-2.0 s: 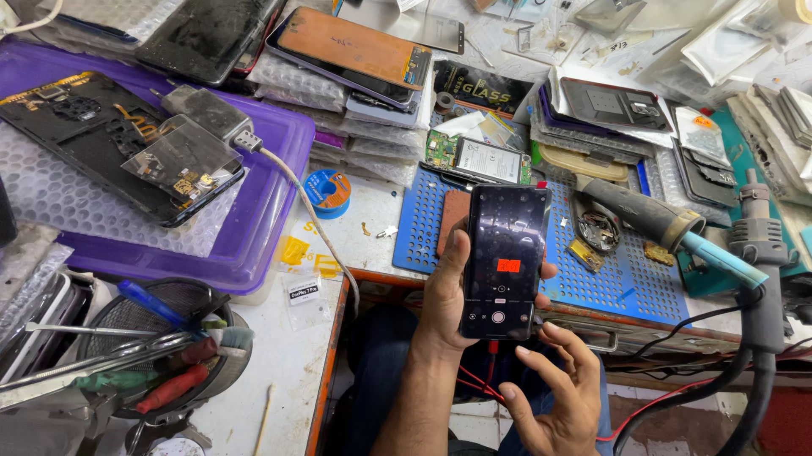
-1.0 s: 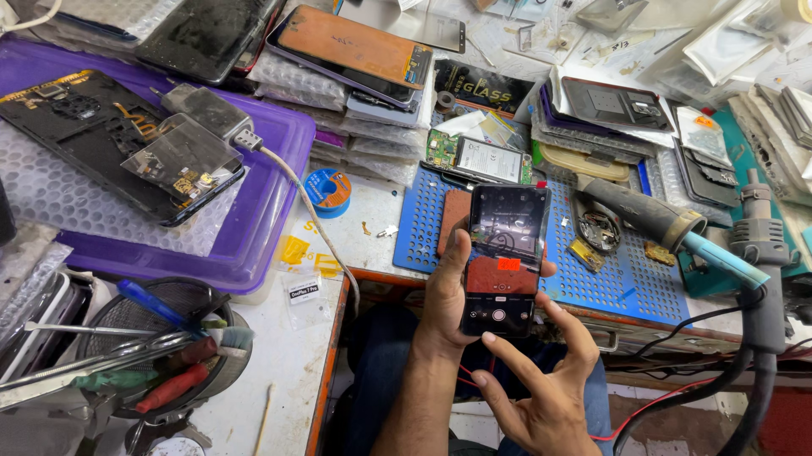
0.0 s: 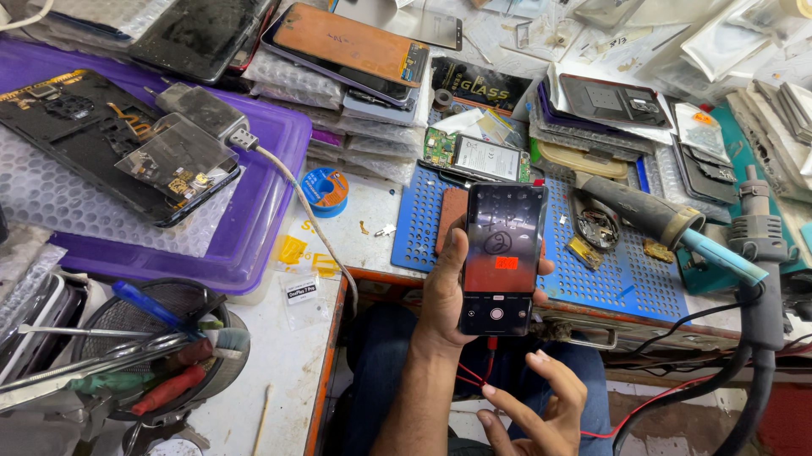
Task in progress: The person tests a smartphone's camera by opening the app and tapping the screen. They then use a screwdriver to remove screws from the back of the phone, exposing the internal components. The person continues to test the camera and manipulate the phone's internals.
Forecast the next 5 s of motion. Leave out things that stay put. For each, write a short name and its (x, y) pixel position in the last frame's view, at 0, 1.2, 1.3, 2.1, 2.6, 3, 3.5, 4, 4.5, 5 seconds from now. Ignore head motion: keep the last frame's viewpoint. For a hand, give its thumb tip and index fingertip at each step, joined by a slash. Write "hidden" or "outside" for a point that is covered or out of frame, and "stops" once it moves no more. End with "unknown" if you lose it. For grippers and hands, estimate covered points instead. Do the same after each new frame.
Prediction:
right hand: (475, 408)/(490, 389) (483, 403)/(494, 387) (482, 404)/(492, 386) (486, 393)/(500, 372) (495, 374)/(512, 350) (494, 375)/(510, 352) (492, 373)/(506, 348) (462, 373)/(478, 332) (480, 353)/(503, 307) (514, 357)/(561, 312)

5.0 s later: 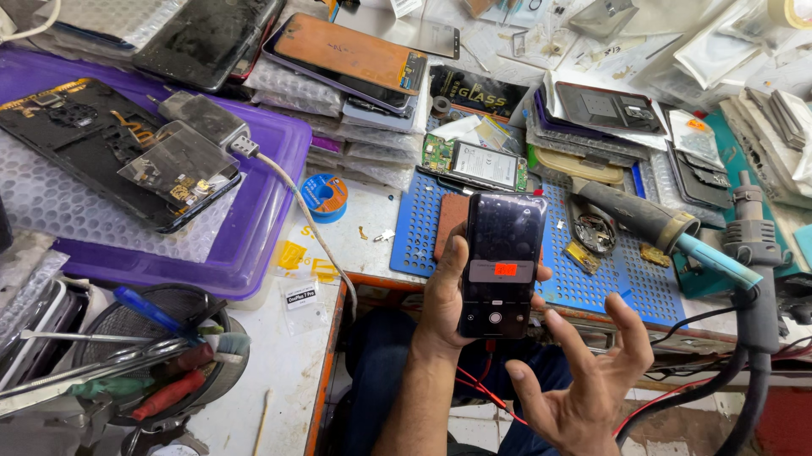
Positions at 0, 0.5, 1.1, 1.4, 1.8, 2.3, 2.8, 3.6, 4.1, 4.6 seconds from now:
black smartphone with exposed back: (502, 265) (504, 269) (503, 266) (504, 268) (507, 271) (506, 265) (507, 264) (508, 263) (543, 264) (525, 273)
left hand: (450, 241)/(517, 224) (454, 241)/(519, 223) (452, 240)/(514, 225) (454, 243)/(517, 225) (453, 248)/(516, 228) (459, 243)/(518, 227) (460, 243)/(524, 227) (473, 249)/(496, 229) (505, 270)/(498, 227) (484, 242)/(530, 243)
right hand: (513, 359)/(558, 314) (507, 392)/(533, 359) (498, 344)/(536, 293) (512, 349)/(549, 302) (516, 359)/(552, 322) (530, 382)/(573, 337) (497, 369)/(549, 314) (484, 362)/(540, 308) (577, 347)/(539, 303) (579, 341)/(521, 318)

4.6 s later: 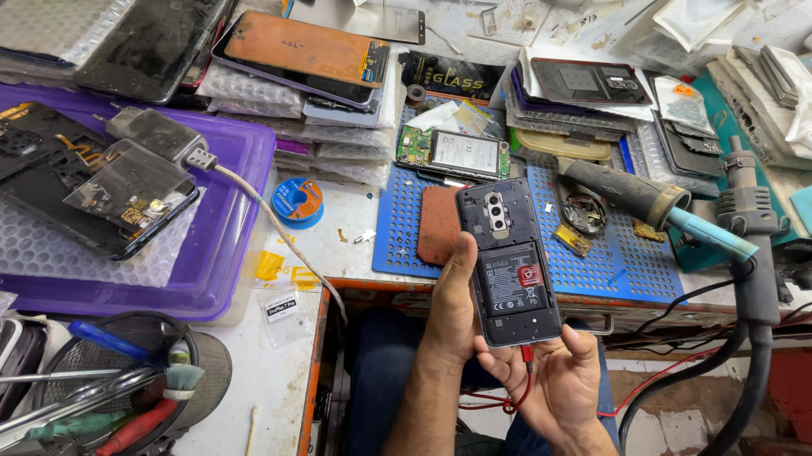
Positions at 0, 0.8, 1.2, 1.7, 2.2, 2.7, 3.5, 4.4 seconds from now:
black smartphone with exposed back: (510, 262) (473, 274) (476, 270) (473, 273) (478, 275) (474, 269) (465, 264) (467, 258)
left hand: (463, 235)/(513, 231) (426, 244)/(492, 222) (409, 225)/(510, 215) (406, 229)/(518, 219) (410, 234)/(527, 225) (421, 246)/(473, 224) (470, 352)/(467, 291) (477, 340)/(477, 283)
right hand: (572, 327)/(511, 308) (474, 366)/(508, 317) (467, 386)/(492, 346) (470, 385)/(499, 323) (484, 323)/(517, 240) (502, 329)/(518, 278) (510, 314)/(521, 268) (323, 451)/outside

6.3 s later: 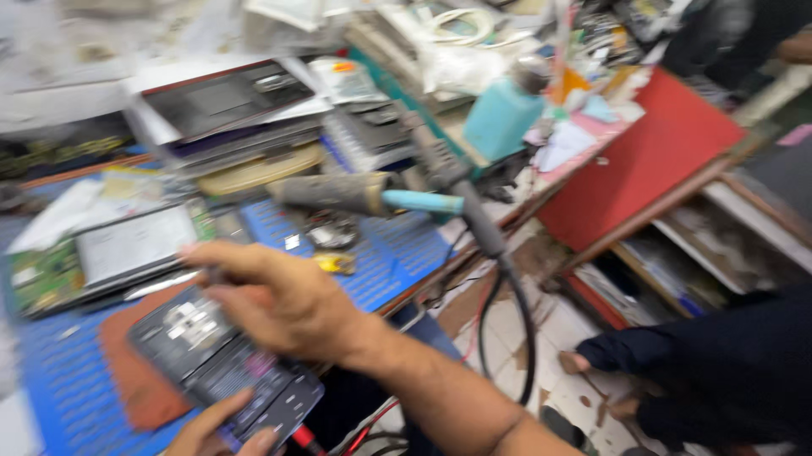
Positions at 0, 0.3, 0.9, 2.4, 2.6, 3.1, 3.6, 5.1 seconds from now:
black smartphone with exposed back: (226, 367) (223, 373) (213, 381) (205, 412) (186, 394) (218, 390) stops
blue precision screwdriver: (211, 272) (209, 281) (207, 285) outside outside (218, 262) (216, 263) (194, 280)
left hand: (272, 444)/(257, 404) (262, 443)/(247, 402) (256, 446)/(239, 406) outside/(223, 417) outside/(222, 415) outside/(244, 423) outside/(244, 420) outside/(243, 421)
right hand: (211, 306)/(193, 251) (209, 307)/(203, 240) (206, 300)/(204, 241) (4, 453)/outside (27, 374)/outside (222, 281)/(237, 218) (218, 282)/(227, 218) (196, 292)/(194, 230)

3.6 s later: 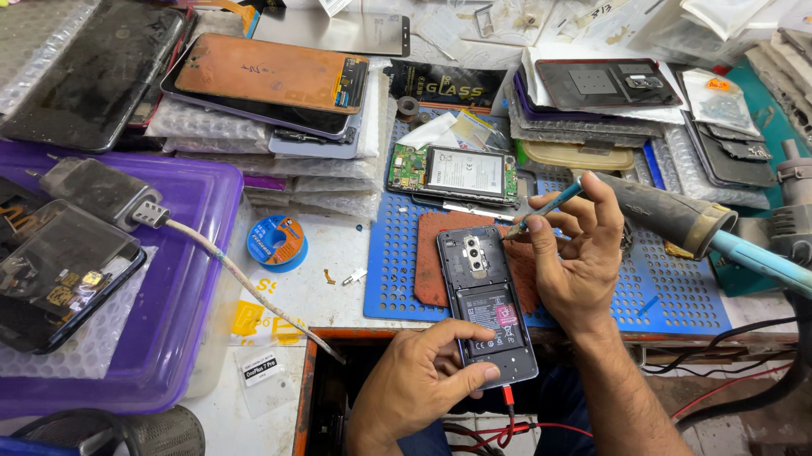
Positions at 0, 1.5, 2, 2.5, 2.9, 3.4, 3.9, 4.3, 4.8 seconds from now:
blue precision screwdriver: (546, 209) (531, 213) (558, 198) (414, 204) (421, 189) (551, 230) (535, 228) (514, 232) (506, 222)
right hand: (531, 225)/(586, 177) (519, 223)/(566, 175) (547, 212)/(613, 164) (396, 257)/(389, 199) (401, 239)/(397, 170) (529, 249)/(599, 201) (518, 247)/(578, 199) (501, 245)/(542, 211) (488, 255)/(537, 194)

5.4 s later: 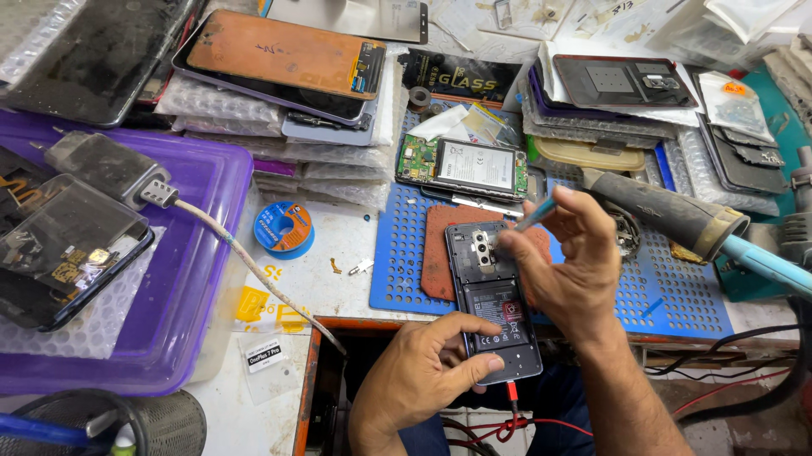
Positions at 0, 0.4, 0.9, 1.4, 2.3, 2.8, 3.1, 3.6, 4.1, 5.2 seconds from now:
black smartphone with exposed back: (494, 303) (494, 303) (494, 304) (495, 332) (495, 307) (496, 307) (497, 307) (496, 307) (496, 307) (491, 336)
blue precision screwdriver: (530, 219) (532, 219) (566, 205) (414, 199) (575, 201) (548, 201) (542, 194) (536, 196) (542, 199) (403, 216)
right hand: (504, 245)/(561, 187) (517, 242)/(566, 189) (550, 222)/(621, 169) (400, 256)/(391, 201) (550, 219)/(627, 175) (520, 220)/(585, 174) (526, 215)/(577, 164) (524, 216)/(572, 160) (523, 213)/(576, 162) (393, 264)/(384, 228)

